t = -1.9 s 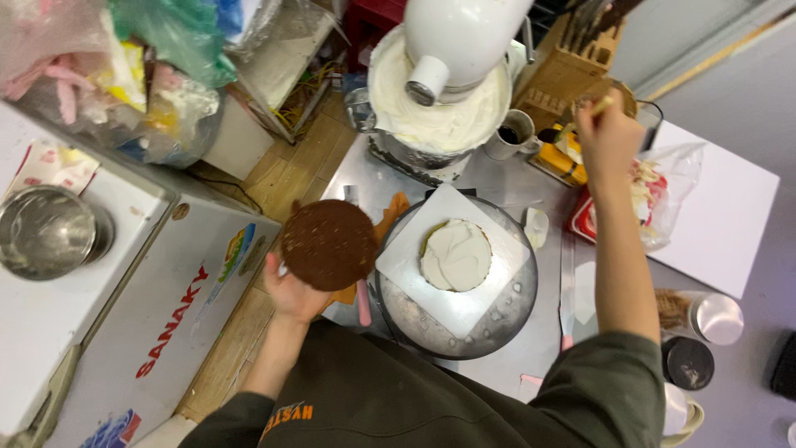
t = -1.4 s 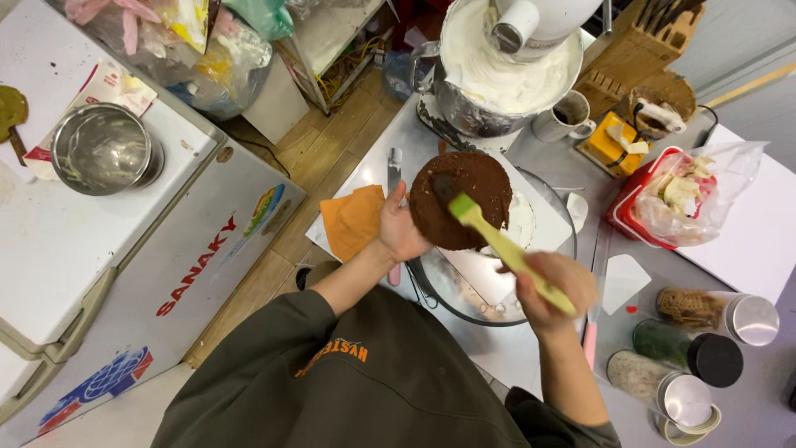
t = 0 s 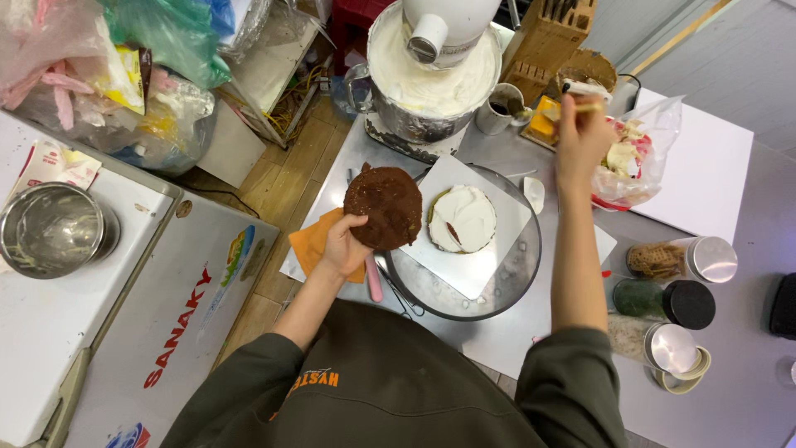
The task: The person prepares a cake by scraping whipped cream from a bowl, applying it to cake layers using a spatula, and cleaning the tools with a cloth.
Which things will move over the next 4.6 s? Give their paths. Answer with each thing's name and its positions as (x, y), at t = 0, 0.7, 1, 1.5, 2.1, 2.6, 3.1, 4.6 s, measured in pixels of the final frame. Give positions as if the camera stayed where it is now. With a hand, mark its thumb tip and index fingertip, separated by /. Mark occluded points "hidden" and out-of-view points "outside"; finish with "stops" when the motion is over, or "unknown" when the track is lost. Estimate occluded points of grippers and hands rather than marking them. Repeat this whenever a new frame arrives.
round chocolate cake layer: (383, 208) (450, 195) (468, 214) (469, 220) (475, 215) (477, 205) (471, 218) (471, 218)
yellow-green pastry brush: (575, 108) (527, 111) stops
left hand: (361, 214)/(380, 193) (446, 211)/(442, 175) (483, 248)/(499, 213) (486, 266)/(515, 240) (466, 266)/(498, 238) (507, 240)/(518, 201) (355, 274)/(345, 233) (333, 251)/(334, 232)
right hand: (567, 101)/(569, 111) (513, 240)/(545, 221) (515, 240)/(547, 224) (517, 237)/(544, 221) (518, 244)/(526, 222) (498, 287)/(496, 282) (358, 291)/(356, 276) (335, 278)/(329, 254)

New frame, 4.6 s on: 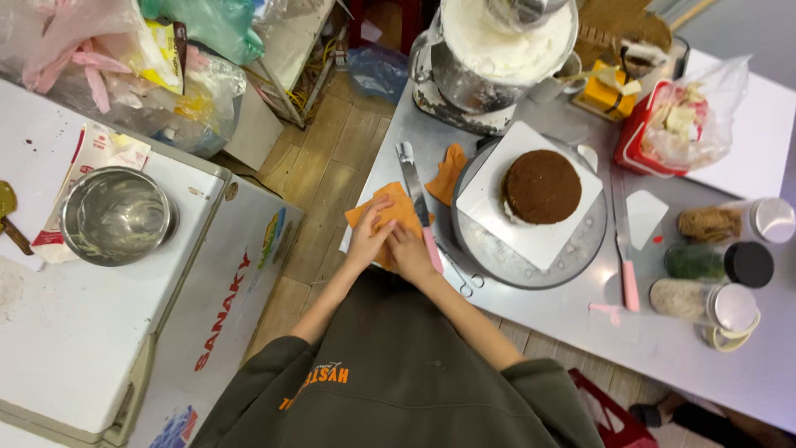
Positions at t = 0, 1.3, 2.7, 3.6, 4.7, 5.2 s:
white tilt-head stand mixer: (512, 22) outside outside outside outside (515, 6)
large folded orange cloth: (384, 218) (427, 187) stops
left hand: (392, 222)/(390, 204) outside outside (528, 3)/outside outside unknown
right hand: (391, 250)/(384, 227) outside outside (601, 176)/(604, 165) (596, 171)/(598, 163) (593, 170)/(596, 161)

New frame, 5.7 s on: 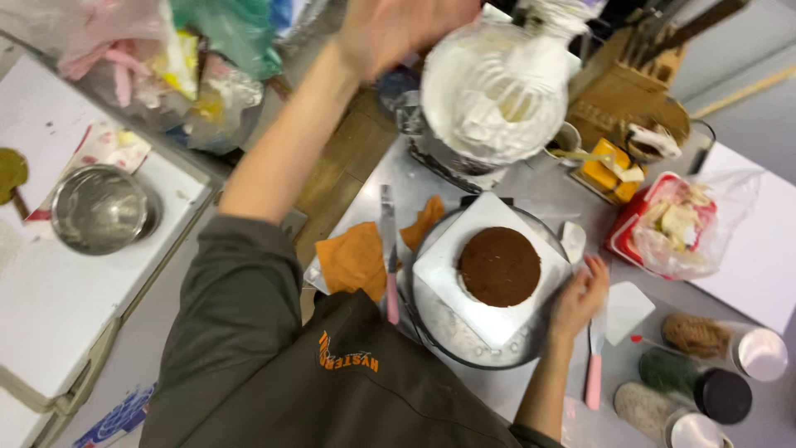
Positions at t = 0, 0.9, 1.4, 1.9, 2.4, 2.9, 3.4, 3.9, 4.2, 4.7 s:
large folded orange cloth: (352, 260) (339, 268) (352, 261) (345, 259) (345, 241) (353, 234) (351, 231) (321, 204) stops
green plastic bag: (230, 31) (230, 31) (230, 31) (230, 31) (230, 31) (230, 31) (230, 31) (264, 23) (259, 19) (264, 24)
left hand: (444, 4)/outside (385, 269)/(383, 252) (392, 258)/(389, 231) (255, 220)/(260, 207) (189, 228)/(202, 217) (219, 131)/(224, 117) (238, 21)/outside (280, 57)/(288, 60) (280, 60)/(294, 52) (287, 57)/(289, 46)
right hand: (582, 273)/(587, 262) (363, 287)/(361, 273) (377, 279)/(380, 249) (367, 282)/(387, 248) (366, 254)/(397, 240) (368, 254)/(391, 242) (356, 246)/(376, 253) (286, 161)/(303, 148) (287, 189)/(302, 177) (280, 195)/(296, 185)

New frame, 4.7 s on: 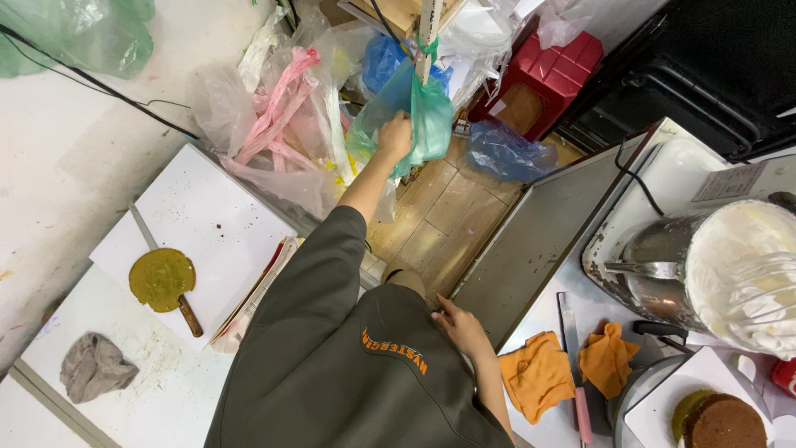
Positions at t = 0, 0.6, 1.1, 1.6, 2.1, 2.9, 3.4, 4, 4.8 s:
left hand: (409, 136)/(412, 123) (415, 133)/(417, 120) (398, 108)/(391, 97) (391, 94)/(386, 82) (384, 86)/(372, 94) (388, 128)/(393, 127) (394, 122)/(399, 120) (369, 70)/(365, 66) (386, 63)/(387, 57)

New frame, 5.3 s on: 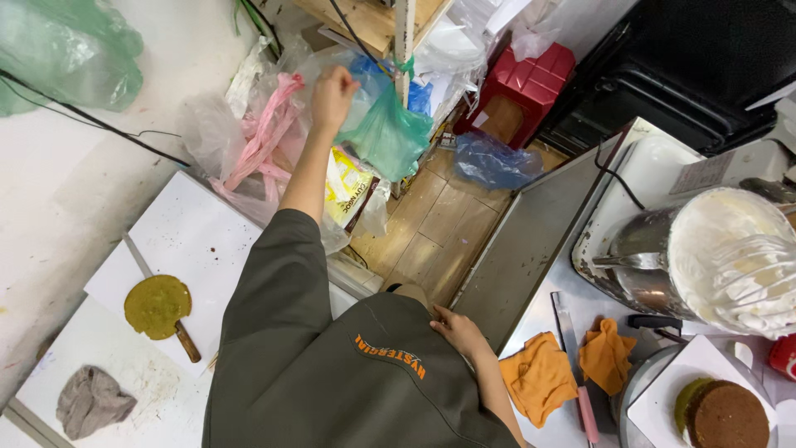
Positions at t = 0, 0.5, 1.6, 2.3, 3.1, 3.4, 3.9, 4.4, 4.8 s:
green plastic bag: (388, 131) (384, 131) (396, 197) stops
clear plastic glove: (352, 97) (331, 85) (493, 314) outside outside outside outside outside outside
left hand: (354, 84)/(345, 80) (362, 91)/(359, 86) (443, 294)/(490, 317) outside outside outside outside outside outside
right hand: (431, 323)/(435, 305) (431, 324)/(436, 306) (517, 365)/(506, 375) (501, 433)/(501, 442) outside outside outside outside outside

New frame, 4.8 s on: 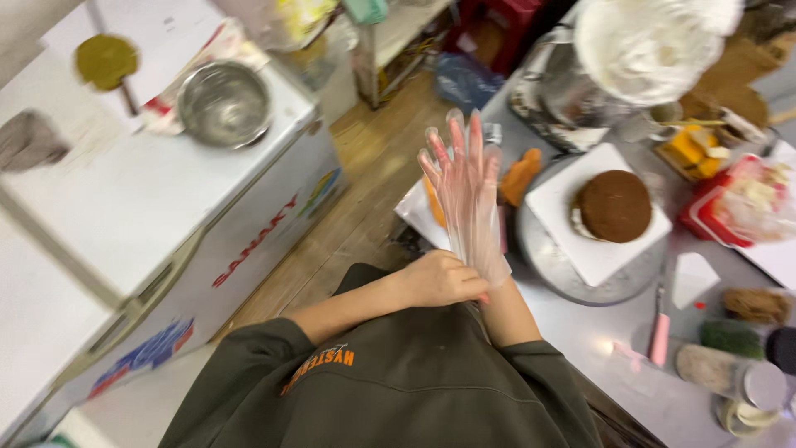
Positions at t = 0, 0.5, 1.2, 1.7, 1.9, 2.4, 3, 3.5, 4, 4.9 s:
clear plastic glove: (466, 199) (754, 61) (743, 56) (676, 47) (663, 40) (579, 16) (593, 11) (632, 18) (578, 54) (640, 67)
left hand: (484, 303)/(476, 287) (465, 259)/(467, 244) (455, 253)/(449, 243) (425, 203)/(424, 195) (422, 188)/(420, 179) (421, 182)/(419, 172) (429, 192)/(430, 181) (421, 195)/(423, 185) (425, 198)/(424, 186) (428, 203)/(429, 192)
right hand: (504, 157)/(476, 111) outside outside outside outside/(662, 2) outside outside/(580, 3) (569, 15)/outside (537, 9)/(588, 37) (615, 22)/outside

